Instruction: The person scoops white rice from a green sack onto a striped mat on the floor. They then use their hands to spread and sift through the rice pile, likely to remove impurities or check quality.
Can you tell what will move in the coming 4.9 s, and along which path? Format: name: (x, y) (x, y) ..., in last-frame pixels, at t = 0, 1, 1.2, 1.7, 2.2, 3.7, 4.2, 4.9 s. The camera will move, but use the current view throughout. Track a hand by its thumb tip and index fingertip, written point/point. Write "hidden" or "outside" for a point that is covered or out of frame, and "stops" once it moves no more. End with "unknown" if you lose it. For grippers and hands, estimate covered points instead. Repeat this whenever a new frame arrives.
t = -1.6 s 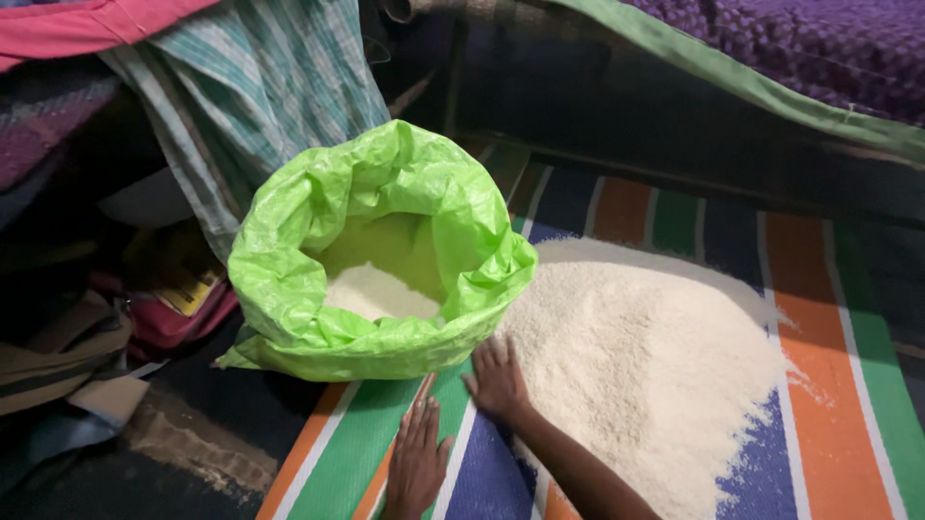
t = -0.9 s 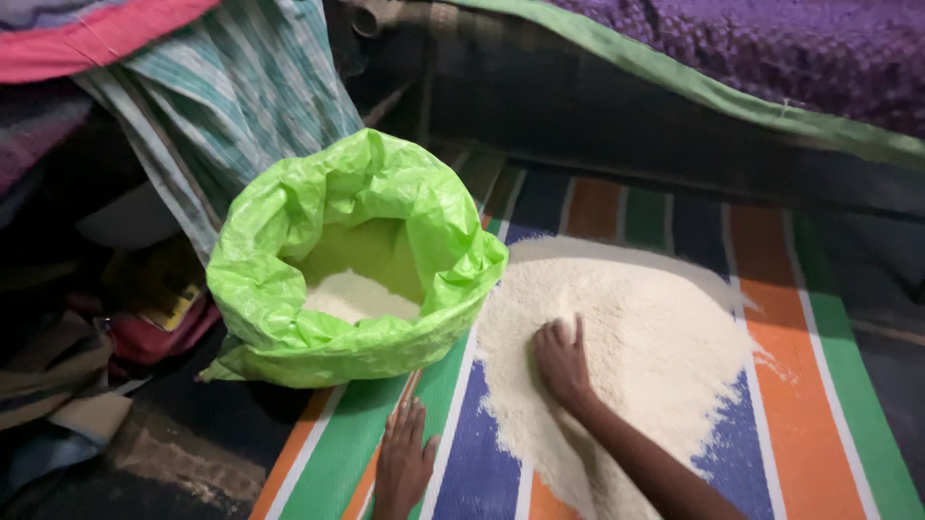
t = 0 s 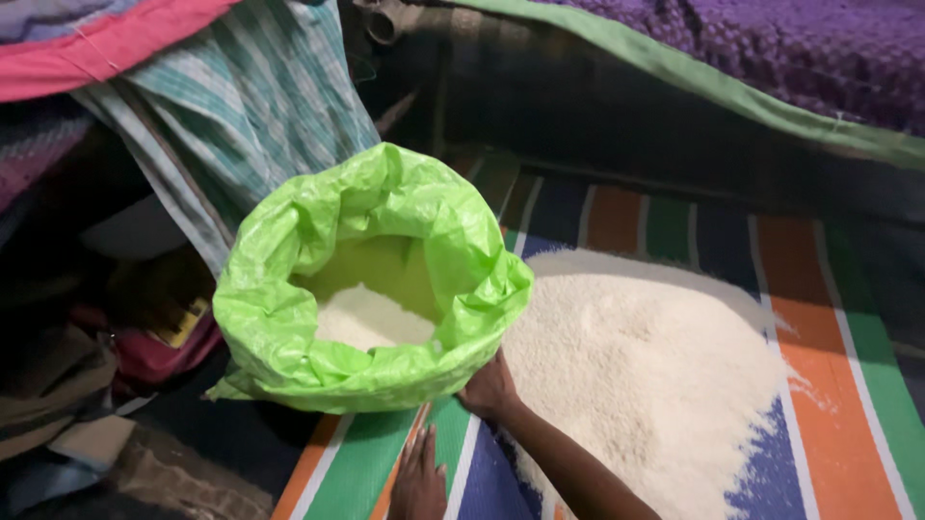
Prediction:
left hand: (446, 467)/(429, 427) (446, 465)/(431, 427) (444, 463)/(430, 425) (446, 458)/(431, 421) (452, 464)/(438, 427) (444, 465)/(429, 430) (445, 463)/(431, 427) (479, 446)/(453, 409)
right hand: (448, 382)/(445, 344) (569, 350)/(568, 333) (616, 345)/(616, 324) (471, 399)/(479, 369) (454, 365)/(466, 324) (613, 322)/(613, 308) (486, 354)/(485, 327) (521, 315)/(524, 282)

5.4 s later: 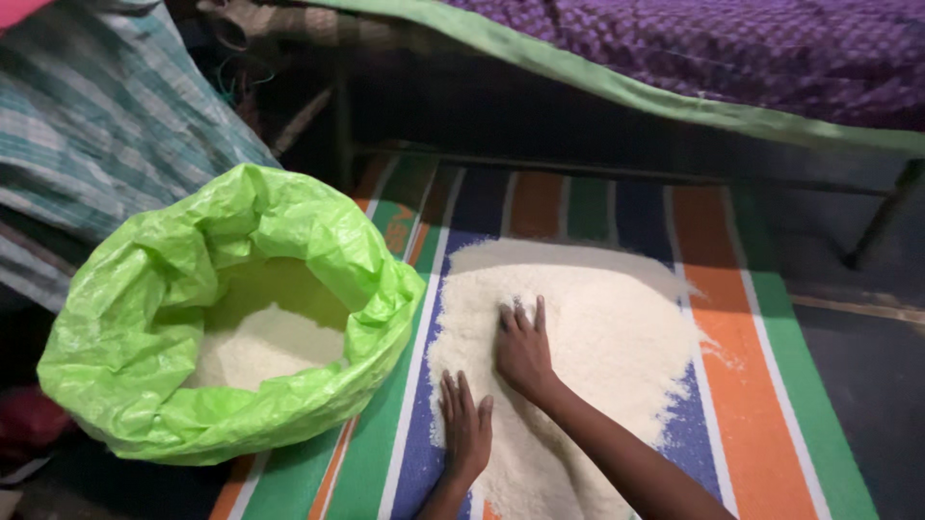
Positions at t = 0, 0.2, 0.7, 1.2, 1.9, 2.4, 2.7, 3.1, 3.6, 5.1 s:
green plastic sack: (234, 321) (234, 321) (255, 331) (324, 351) (309, 356) stops
pile of white rice: (558, 367) (567, 371) (587, 383) (587, 383) (569, 379) (559, 367) (562, 368) (567, 379) (567, 403) (587, 401)
left hand: (490, 399)/(459, 372) (517, 399)/(487, 366) (434, 320)/(409, 293) (462, 414)/(448, 418) (555, 361)/(529, 318) (546, 336)/(521, 303) (550, 339)/(543, 311) (558, 342)/(559, 316) (538, 349)/(545, 324) (506, 213)/(460, 209)
right hand: (504, 344)/(506, 328) (530, 355)/(525, 333) (495, 318)/(506, 292) (479, 354)/(482, 317) (628, 373)/(645, 352) (567, 324)/(580, 298) (559, 342)/(557, 317) (574, 345)/(572, 318) (568, 351)/(555, 326) (517, 227)/(502, 231)

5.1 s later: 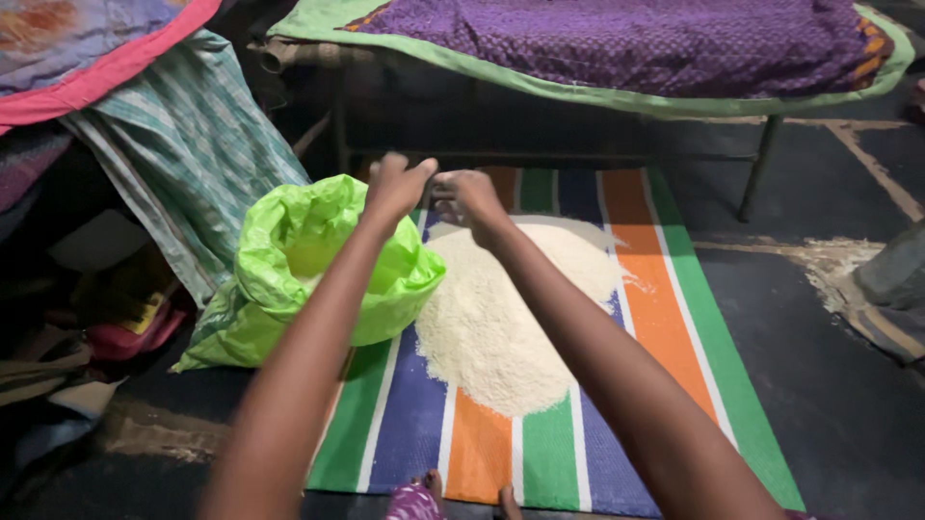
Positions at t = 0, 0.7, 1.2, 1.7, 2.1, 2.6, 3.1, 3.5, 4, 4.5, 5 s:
pile of white rice: (512, 306) (512, 306) (492, 296) (487, 298) (489, 300) (499, 301) stops
left hand: (433, 160)/(408, 165) (501, 256)/(487, 237) (491, 272)/(476, 253) (491, 269)/(492, 255) (488, 261)/(495, 250) (439, 235)/(445, 223) (348, 246)/(346, 248) (421, 240)/(409, 233) (497, 295)/(481, 269) (495, 304)/(466, 278) (501, 292)/(488, 273)
right hand: (445, 175)/(439, 182) (529, 259)/(539, 251) (508, 263)/(529, 250) (499, 267)/(500, 256) (512, 262)/(504, 249) (465, 233)/(454, 219) (346, 261)/(339, 267) (417, 247)/(416, 241) (529, 281)/(565, 272) (536, 291)/(572, 286) (503, 289)/(520, 271)

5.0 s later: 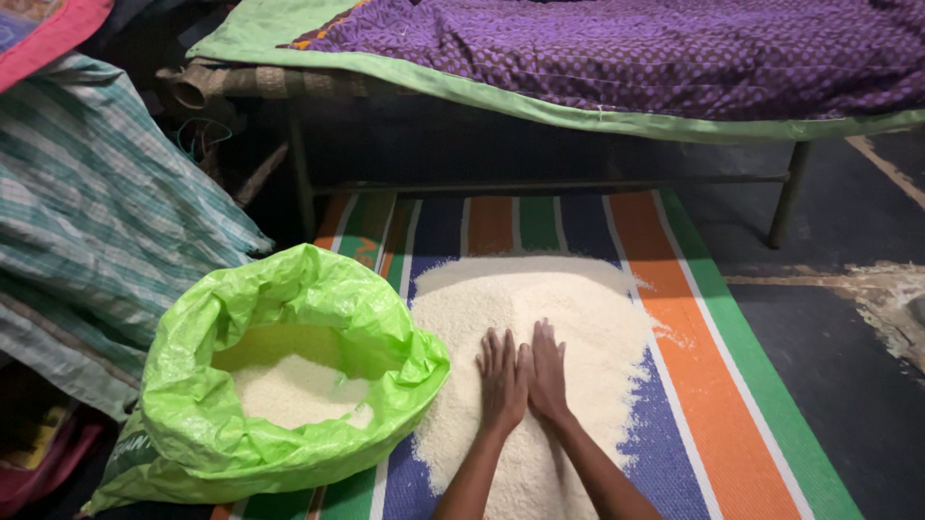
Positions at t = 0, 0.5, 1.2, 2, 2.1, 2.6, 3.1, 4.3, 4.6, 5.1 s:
pile of white rice: (526, 376) (532, 378) (530, 383) (535, 393) (535, 393) (535, 393) (530, 384) (515, 361) stops
left hand: (525, 357)/(504, 330) (514, 337)/(509, 326) (502, 325)/(510, 312) (347, 337)/(350, 324) (342, 331)/(352, 323) (398, 322)/(386, 308) (533, 401)/(499, 358) (520, 414)/(544, 377) (517, 362)/(528, 343) outside
right hand: (525, 349)/(541, 323) (524, 335)/(521, 318) (534, 325)/(523, 306) (363, 333)/(347, 324) (345, 343)/(332, 344) (399, 338)/(399, 324) (606, 372)/(631, 375) (562, 361)/(567, 353) (566, 319)/(553, 313) (654, 418)/(678, 414)

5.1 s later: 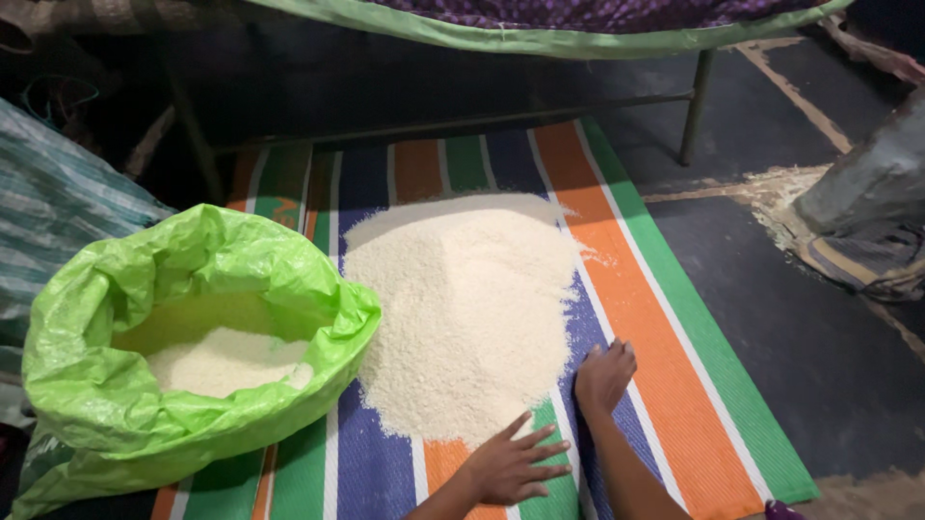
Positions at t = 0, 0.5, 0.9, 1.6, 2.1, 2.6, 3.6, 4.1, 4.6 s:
left hand: (548, 491)/(568, 463) (519, 398)/(529, 381) (463, 324)/(474, 317) (481, 333)/(459, 292) (477, 329)/(454, 291) (475, 332)/(453, 292) (478, 332)/(456, 294) (435, 347)/(401, 320) (405, 387)/(356, 389)
right hand: (596, 346)/(617, 340) (546, 321)/(543, 308) (500, 272)/(491, 260) (587, 312)/(627, 304) (500, 280)/(509, 260) (610, 293)/(662, 293) (526, 252)/(530, 238) (565, 263)/(566, 252) (559, 347)/(582, 333)

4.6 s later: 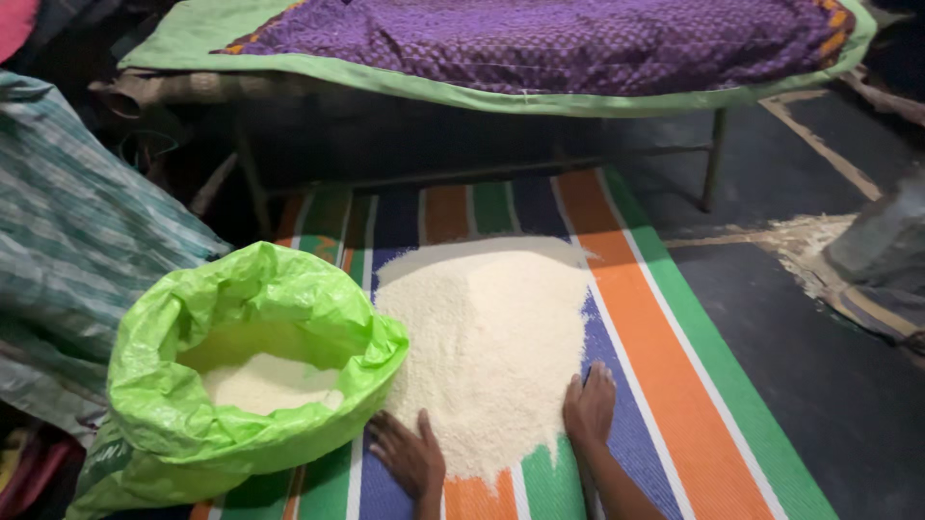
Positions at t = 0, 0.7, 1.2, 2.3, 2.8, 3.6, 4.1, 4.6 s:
left hand: (423, 412)/(376, 413) (470, 354)/(433, 335) (476, 344)/(470, 320) (438, 297)/(435, 270) (271, 309)/(258, 310) (476, 307)/(453, 286) (447, 379)/(409, 364) (444, 391)/(401, 380)
right hand: (575, 377)/(598, 363) (519, 349)/(537, 326) (490, 342)/(488, 317) (468, 288)/(454, 267) (292, 313)/(284, 316) (479, 305)/(481, 289) (559, 373)/(587, 363) (549, 370)/(569, 361)

